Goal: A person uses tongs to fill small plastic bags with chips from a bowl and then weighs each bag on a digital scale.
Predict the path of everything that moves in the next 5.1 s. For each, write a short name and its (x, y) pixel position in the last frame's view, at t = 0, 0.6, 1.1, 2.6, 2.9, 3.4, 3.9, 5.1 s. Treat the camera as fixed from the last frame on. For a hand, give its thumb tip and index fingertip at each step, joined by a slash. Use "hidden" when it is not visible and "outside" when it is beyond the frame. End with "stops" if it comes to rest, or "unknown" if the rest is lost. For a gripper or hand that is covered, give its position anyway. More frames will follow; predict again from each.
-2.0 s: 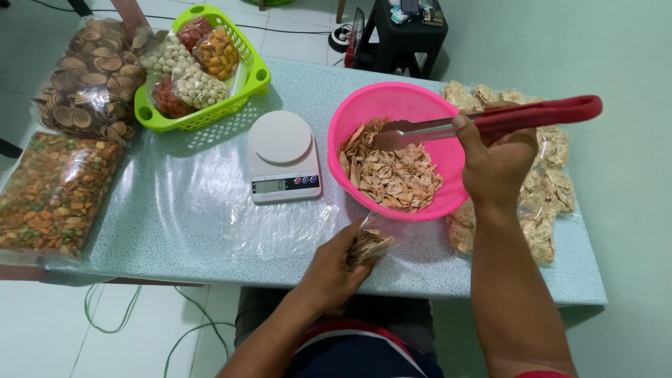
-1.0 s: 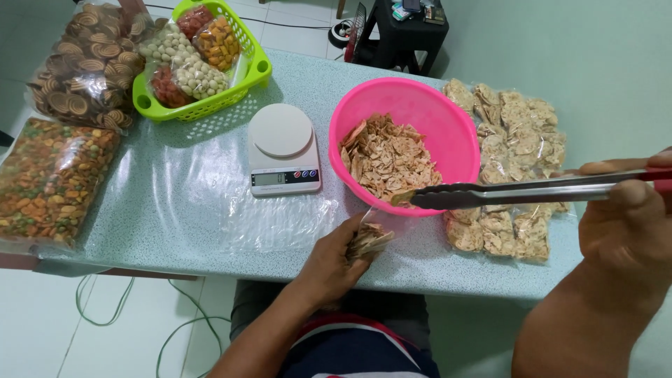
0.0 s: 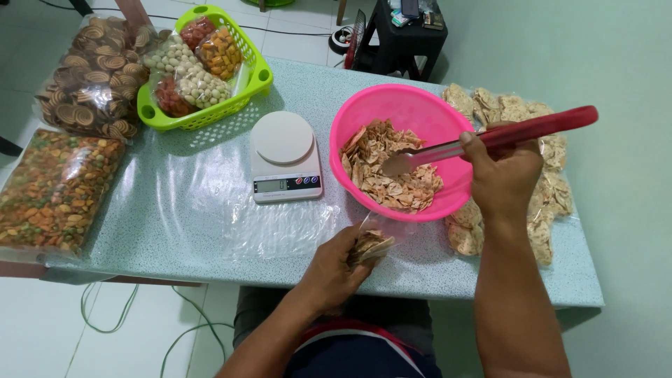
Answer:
metal tongs with red handles: (485, 140) (563, 159) (495, 137) (538, 207) (535, 210) (565, 275) (500, 289) (494, 291)
small clear bag of chips: (371, 245) (371, 244) (371, 243) (368, 249) (368, 250) (373, 251) (296, 143) (288, 142)
left hand: (378, 257)/(378, 224) (376, 261)/(378, 223) (375, 261)/(376, 223) (376, 263)/(375, 218) (371, 266)/(377, 220) (381, 258)/(384, 239) (299, 155)/(292, 125) (242, 195)/(265, 158)
right hand: (461, 133)/(487, 129) (546, 147)/(583, 139) (476, 128)/(501, 122) (526, 216)/(552, 185) (520, 223)/(549, 185) (588, 282)/(584, 250) (517, 291)/(513, 267) (511, 291)/(507, 267)

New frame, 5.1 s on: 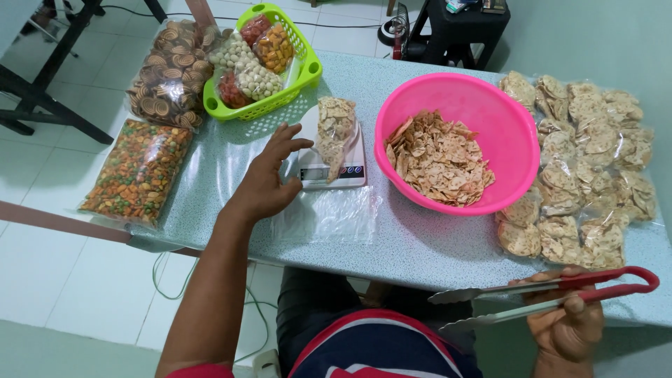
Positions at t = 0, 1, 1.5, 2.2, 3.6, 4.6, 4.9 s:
metal tongs with red handles: (548, 295) (547, 295) (625, 253) (509, 183) stops
small clear bag of chips: (335, 131) (335, 129) (347, 217) (436, 253) (422, 263) (431, 254) (443, 254)
left hand: (291, 181)/(313, 146) (315, 160)/(319, 143) (356, 174)/(359, 154) (427, 250)/(432, 228) (432, 273)/(435, 254) (448, 272)/(454, 250) (456, 270)/(463, 254)
right hand: (568, 297)/(566, 271) (566, 299)/(563, 271) (662, 273)/(663, 250) (516, 222)/(559, 198) (429, 269)/(438, 256) (451, 252)/(451, 238) (476, 259)/(501, 237)

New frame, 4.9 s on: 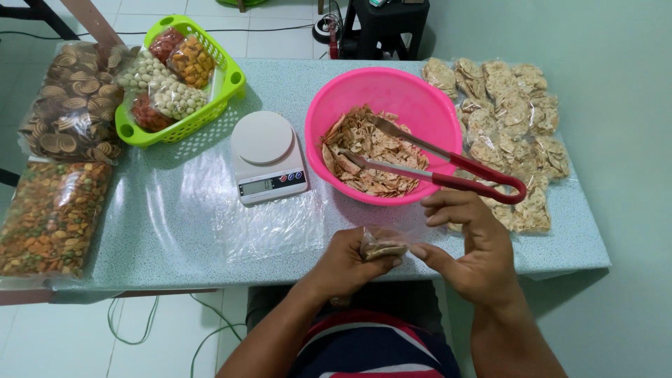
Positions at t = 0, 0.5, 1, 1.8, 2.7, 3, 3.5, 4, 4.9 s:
small clear bag of chips: (382, 247) (378, 254) (382, 248) (387, 252) (381, 259) (376, 261) (585, 210) (563, 195) (563, 194)
left hand: (399, 259)/(403, 242) (394, 262)/(392, 255) (401, 259)/(405, 239) (377, 232)/(376, 239) (380, 265)/(376, 245) (378, 263)/(374, 248) (376, 259)/(375, 243) (376, 258)/(376, 243) (385, 238)/(385, 237)
right hand: (410, 246)/(429, 222) (379, 253)/(395, 246) (436, 269)/(449, 226) (413, 239)/(427, 233) (378, 275)/(389, 241) (381, 276)/(384, 250) (587, 223)/(593, 202) (581, 203)/(579, 185) (597, 214)/(621, 209)

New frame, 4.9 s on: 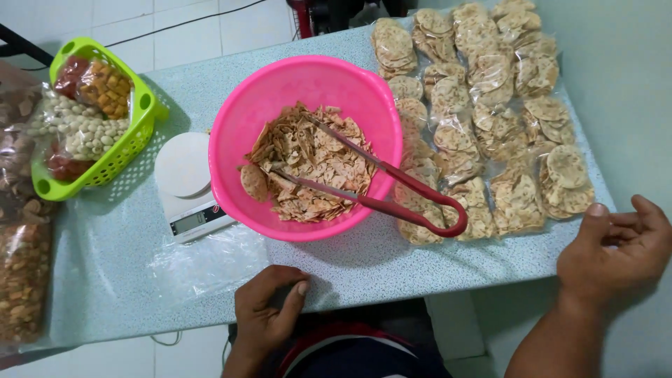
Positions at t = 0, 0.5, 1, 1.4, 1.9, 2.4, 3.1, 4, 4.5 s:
small empty clear plastic bag: hidden hidden hidden hidden (201, 265) (184, 302) (267, 271) (280, 272) (287, 266)
left hand: (304, 284)/(306, 281) (300, 276)/(303, 276) (291, 290)/(295, 288) (261, 318)/(267, 313) (223, 267)/(208, 247) (196, 315)/(200, 283) (184, 334)/(256, 306) (280, 278)/(278, 261) (302, 313)/(289, 314)
right hand: (601, 206)/(634, 200) (593, 211)/(591, 245) (592, 199)/(584, 231) (565, 188)/(562, 199) (587, 193)/(579, 214) (503, 274)/(504, 271) (312, 282)/(321, 274) (322, 272)/(318, 269) (316, 270)/(323, 273)

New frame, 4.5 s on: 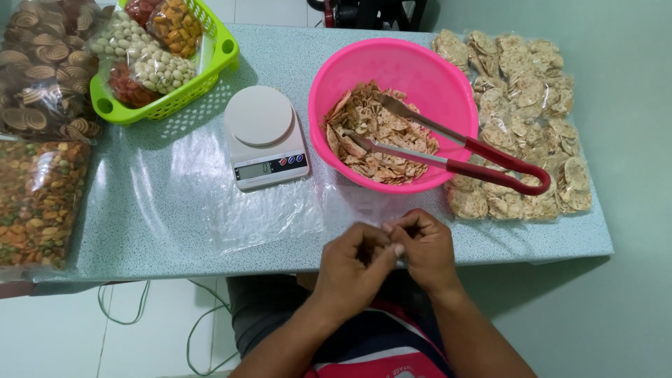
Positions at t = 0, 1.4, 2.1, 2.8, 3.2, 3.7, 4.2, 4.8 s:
metal tongs with red handles: (453, 152) (453, 152) (453, 152) (453, 152) (453, 152) (453, 116) (467, 114) (517, 120)
small empty clear plastic bag: (373, 215) (376, 219) (380, 220) (376, 215) (373, 216) (369, 217) (358, 217) (361, 211)
left hand: (400, 249)/(387, 250) (388, 226)/(389, 236) (370, 222)/(376, 214) (363, 231)/(372, 214) (357, 238)/(366, 214) (349, 231)/(364, 213) (349, 223)/(357, 203) (348, 214)/(359, 195)
right hand: (388, 225)/(394, 229) (391, 215)/(395, 222) (380, 228)/(383, 232) (386, 224)/(393, 232) (446, 205)/(470, 193) (449, 120)/(475, 95) (431, 123)/(460, 103) (490, 120)/(521, 100)

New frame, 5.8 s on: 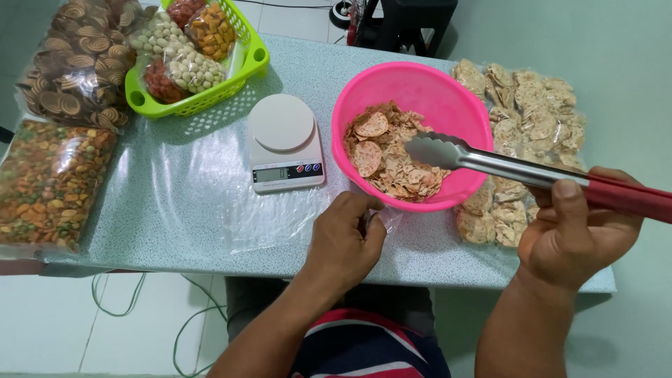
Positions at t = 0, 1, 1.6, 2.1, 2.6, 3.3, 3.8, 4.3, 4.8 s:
metal tongs with red handles: (562, 183) (572, 177) (501, 143) (579, 208) (585, 256) (617, 213) (590, 236) (605, 241) (594, 236)
large round chip: (366, 158) (366, 158) (367, 159) (401, 171) (406, 199) (415, 189) (396, 180) (410, 193) (398, 167)
left hand: (375, 220)/(380, 206) (369, 208)/(373, 194) (371, 220)/(371, 196) (370, 213)/(371, 189) (382, 212)/(377, 194) (406, 190)/(416, 170) (396, 180)/(392, 154) (415, 189)/(426, 177) (414, 191)/(417, 174)
right hand: (562, 180)/(596, 175) (562, 172)/(615, 164) (481, 137)/(505, 130) (616, 218)/(649, 205) (617, 264)/(637, 249) (616, 217)/outside (580, 230)/(642, 227) (591, 238)/(649, 234) (588, 230)/(623, 230)

